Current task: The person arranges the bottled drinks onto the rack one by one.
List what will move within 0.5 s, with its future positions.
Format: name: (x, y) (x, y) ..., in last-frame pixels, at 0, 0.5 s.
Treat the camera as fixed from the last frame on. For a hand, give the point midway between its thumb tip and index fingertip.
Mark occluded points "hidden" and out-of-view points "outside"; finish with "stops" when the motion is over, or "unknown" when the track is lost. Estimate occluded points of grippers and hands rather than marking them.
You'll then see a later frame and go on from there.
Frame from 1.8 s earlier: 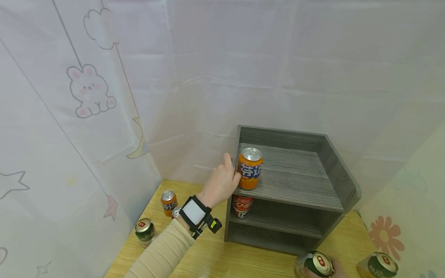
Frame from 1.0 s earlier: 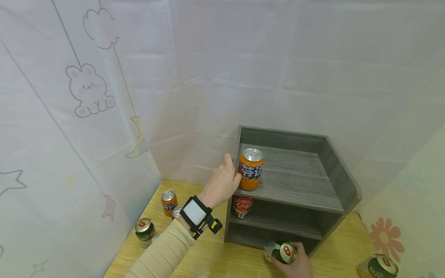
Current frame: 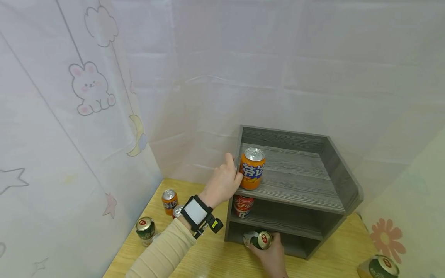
glass jar with green label and gold lid: (258, 240) (250, 235)

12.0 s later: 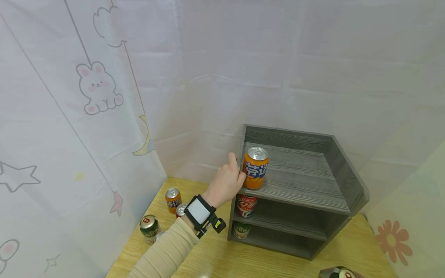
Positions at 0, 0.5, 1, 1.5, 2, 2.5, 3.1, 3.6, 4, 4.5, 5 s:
glass jar with green label and gold lid: hidden hidden hidden (301, 259) (288, 250) (280, 244) (274, 240) (269, 238) (266, 236) (264, 234) (261, 233)

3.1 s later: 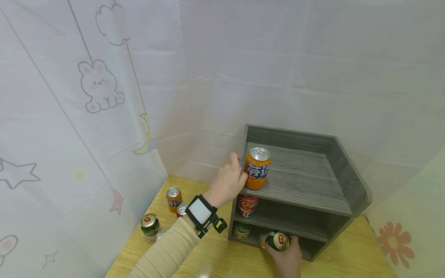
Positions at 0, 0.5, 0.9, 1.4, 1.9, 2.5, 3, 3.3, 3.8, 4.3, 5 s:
glass jar with green label and gold lid: (275, 241) (269, 239) (267, 236) (264, 235) (262, 233) stops
right hand: (281, 241) (277, 236) (272, 233) (269, 235) (264, 239) (266, 231) (265, 227) (264, 228) (265, 227) (270, 235) (282, 245)

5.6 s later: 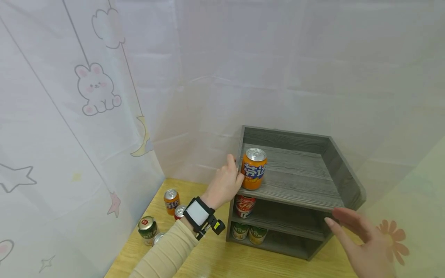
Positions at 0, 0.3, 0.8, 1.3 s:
right hand: (340, 216) (378, 199) (365, 194) (351, 200)

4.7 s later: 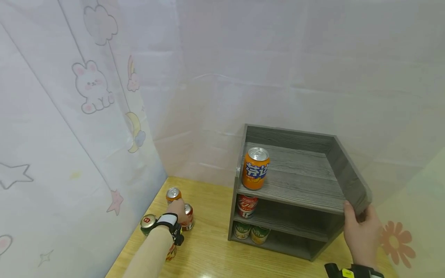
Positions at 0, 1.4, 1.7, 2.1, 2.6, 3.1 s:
red cola can: (186, 217) (208, 198) (208, 196) (210, 194) (215, 200) (224, 204)
left hand: (190, 217) (212, 199) (213, 197) (213, 195) (218, 199) (229, 206)

